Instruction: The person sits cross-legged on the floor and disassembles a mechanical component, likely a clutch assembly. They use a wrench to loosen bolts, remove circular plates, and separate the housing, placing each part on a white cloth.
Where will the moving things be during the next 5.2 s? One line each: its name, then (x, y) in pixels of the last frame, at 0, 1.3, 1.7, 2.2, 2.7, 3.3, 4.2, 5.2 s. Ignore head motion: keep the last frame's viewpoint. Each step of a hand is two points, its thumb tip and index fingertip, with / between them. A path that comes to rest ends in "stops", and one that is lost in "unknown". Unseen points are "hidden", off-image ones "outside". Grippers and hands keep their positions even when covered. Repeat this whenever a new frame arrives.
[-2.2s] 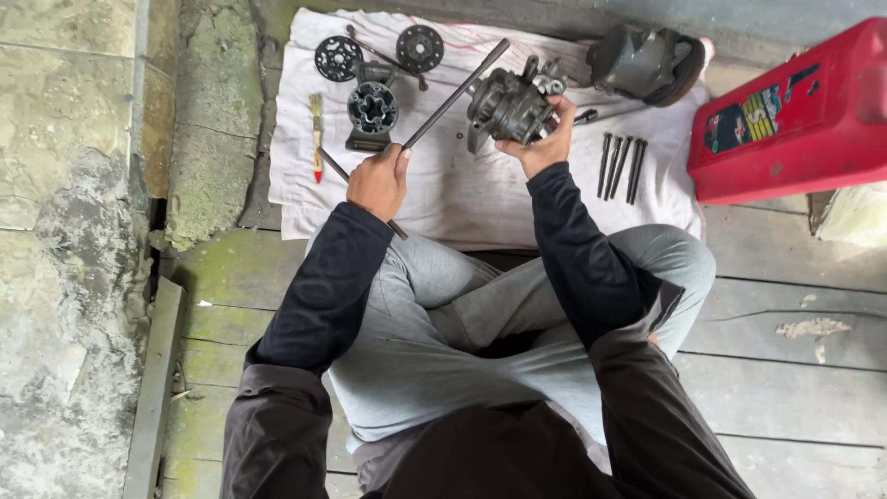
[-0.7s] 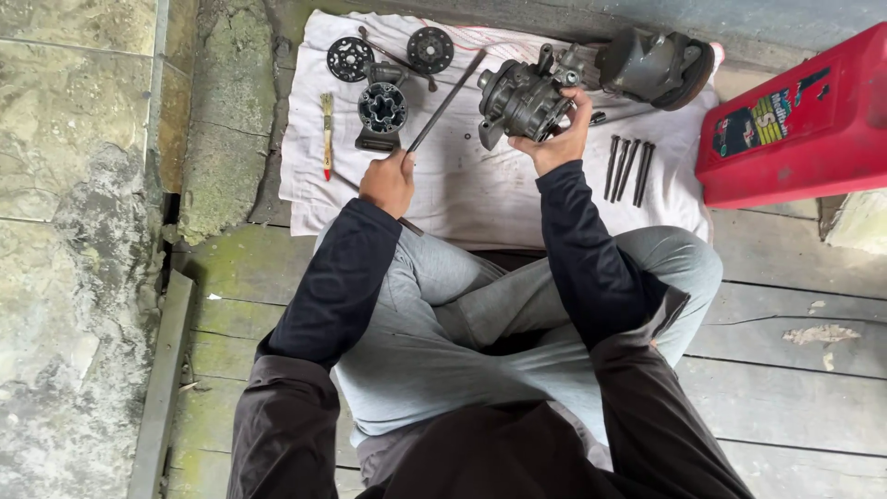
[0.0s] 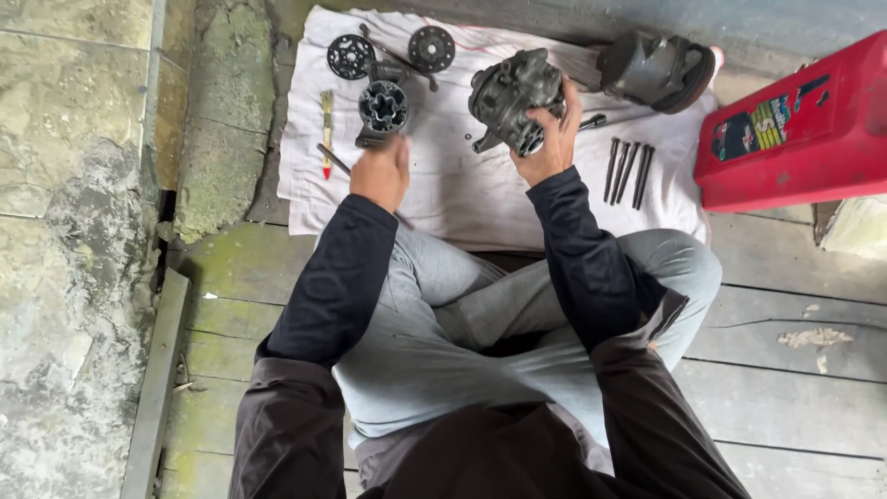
T-handle socket wrench: (388, 136) (437, 107) (423, 100) (425, 93) (423, 92) (427, 99) (423, 105) (412, 107)
grey metal compressor body: (518, 103) (507, 113) (508, 113) (505, 114) (508, 113) (523, 109) (528, 109) (530, 115)
round metal compressor end cover: (493, 86) (498, 77) (499, 76) (493, 80) (496, 76) (495, 88) (497, 91) (495, 104)
left hand: (404, 145)/(399, 147) (422, 138)/(411, 134) (409, 128)/(397, 127) (413, 128)/(404, 125) (407, 131)/(399, 127) stops
right hand: (511, 135)/(529, 114) (548, 111)/(503, 125) (551, 113)/(503, 127) (547, 110)/(503, 123) (543, 116)/(512, 120) (509, 138)/(559, 102) (520, 144)/(562, 99) (522, 149)/(561, 102)

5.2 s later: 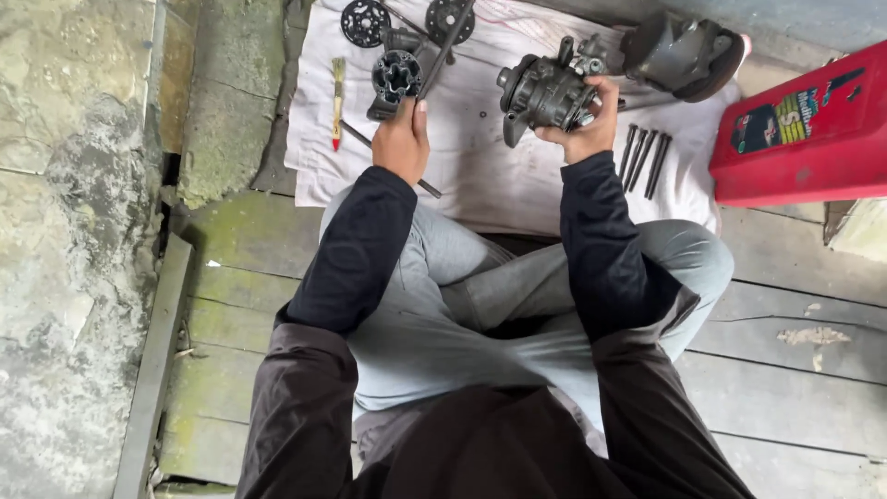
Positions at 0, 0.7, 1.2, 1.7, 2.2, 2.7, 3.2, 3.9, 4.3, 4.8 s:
T-handle socket wrench: (430, 80) (431, 74) (438, 71) (426, 73) (425, 78) (426, 73) (450, 107) (454, 120) stops
grey metal compressor body: (552, 96) (525, 105) (575, 97) (530, 110) (516, 134) (526, 138) (521, 142) (525, 141) stops
round metal compressor end cover: (516, 82) (514, 70) (577, 66) (490, 102) (482, 132) (494, 138) stops
left hand: (421, 110)/(418, 106) (421, 105)/(417, 104) (423, 111)/(420, 107) (418, 105)/(415, 107) (418, 106)/(414, 107) (417, 102)/(412, 105) (438, 138)/(428, 125) (434, 149)/(431, 141) (449, 145)/(450, 125) (458, 136)/(465, 118)
right hand: (540, 132)/(585, 83) (570, 105)/(530, 110) (605, 101)/(552, 90) (531, 130)/(564, 85) (519, 158)/(546, 106) (539, 167)/(558, 126) (507, 167)/(513, 114) (503, 163)/(510, 113) (557, 118)/(588, 104) (548, 112)/(555, 114)

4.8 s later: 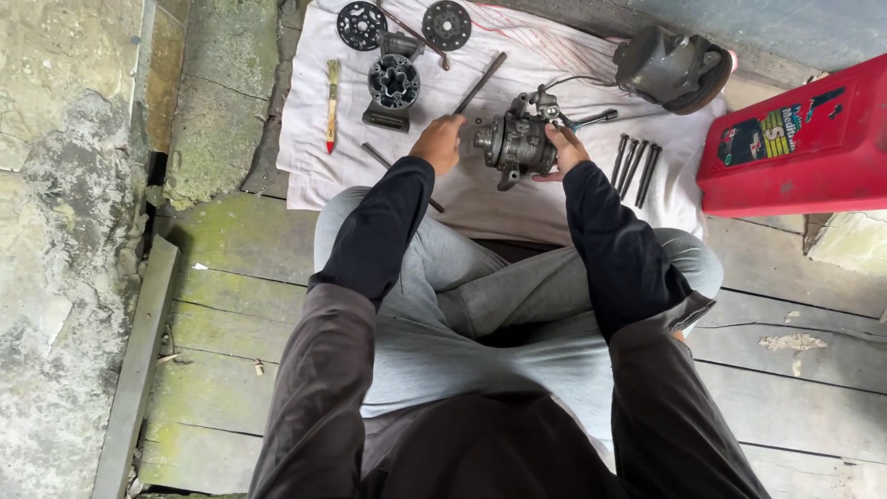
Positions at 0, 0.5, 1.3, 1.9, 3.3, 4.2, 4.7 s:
small metal washer: (478, 121) (494, 119) (519, 117) (619, 105) hidden hidden hidden
left hand: (455, 141)/(463, 124) (457, 127)/(466, 130) (513, 118)/(516, 117) (499, 106)/(504, 104) (487, 104)/(492, 102) (489, 176)/(497, 115) (496, 173)/(504, 118)
right hand: (543, 121)/(549, 123) (624, 111)/(606, 121) (518, 128)/(525, 115) (621, 106)/(628, 102) (621, 187)/(613, 186) (549, 192)/(556, 109) (525, 182)/(528, 119)

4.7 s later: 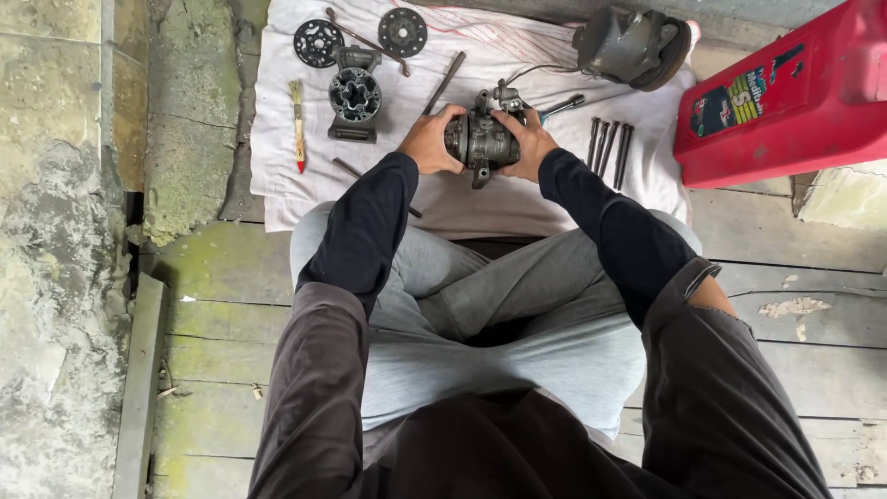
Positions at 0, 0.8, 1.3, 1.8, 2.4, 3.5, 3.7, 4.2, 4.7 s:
round metal compressor end cover: (455, 139) (456, 137) (460, 137) (459, 137) (456, 135) (455, 136) (454, 137) (409, 116) (418, 91)
left hand: (465, 169)/(465, 112) (464, 169)/(467, 109) (465, 169)/(466, 111) (465, 167)/(467, 112) (464, 166)/(465, 110) (464, 168)/(458, 112) (462, 168)/(463, 113) (419, 145)/(408, 90) (409, 135)/(417, 55)

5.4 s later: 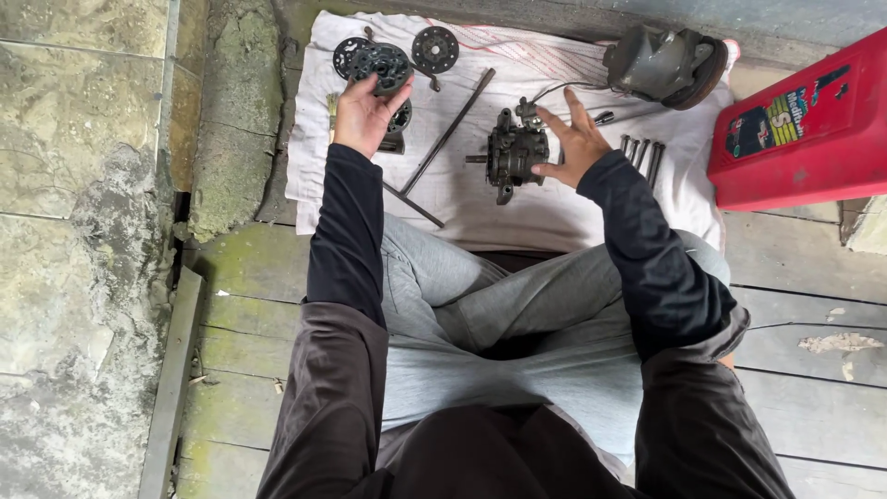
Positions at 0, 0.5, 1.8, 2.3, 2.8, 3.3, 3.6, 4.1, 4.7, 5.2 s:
round metal compressor end cover: (378, 68) (321, 56) (419, 71) (444, 88) (432, 98) (457, 78) (569, 83) (636, 90) (583, 98) (574, 100)
left hand: (371, 78)/(383, 66) (291, 64)/(306, 51) (397, 83)/(406, 89) (428, 104)/(429, 108) (421, 115)/(418, 120) (439, 97)/(439, 96) (533, 96)/(537, 89) (442, 84)/(446, 79) stops
right hand: (535, 168)/(537, 105) (544, 161)/(549, 99) (551, 161)/(558, 103) (551, 163)/(559, 109) (555, 160)/(561, 109) (568, 143)/(569, 104) (594, 88)/(588, 73) (658, 93)/(653, 95) (597, 104)/(598, 106) (591, 106)/(592, 107)

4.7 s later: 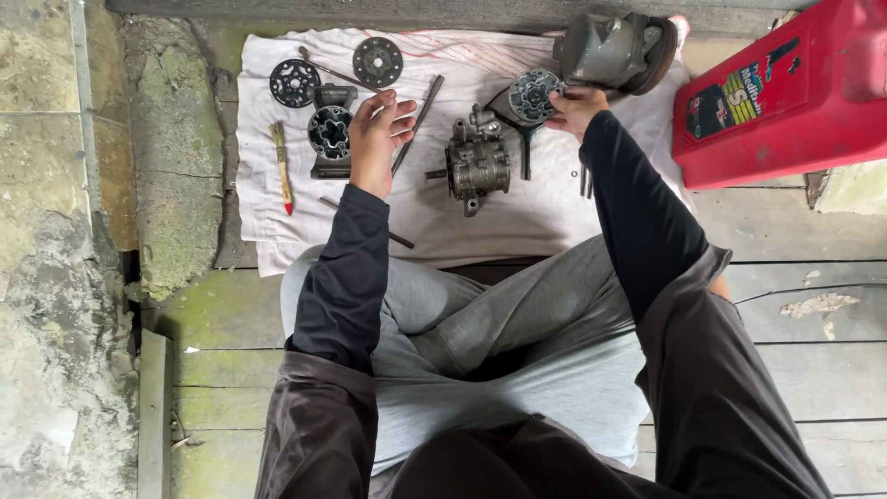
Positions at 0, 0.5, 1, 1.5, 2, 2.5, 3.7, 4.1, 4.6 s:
left hand: (391, 103)/(395, 95) (391, 101)/(394, 95) (392, 107)/(394, 101) (393, 118)/(392, 113) (389, 126)/(385, 120) (394, 129)/(390, 123) (399, 129)/(391, 123) (400, 129)/(393, 124) (408, 131)/(400, 123)
right hand: (552, 94)/(554, 95) (546, 96)/(548, 96) (548, 94)/(551, 95) (548, 110)/(550, 105) (550, 140)/(561, 136) (514, 150)/(533, 128) (511, 165)/(532, 134) (522, 155)/(534, 136) (522, 151)/(531, 125)

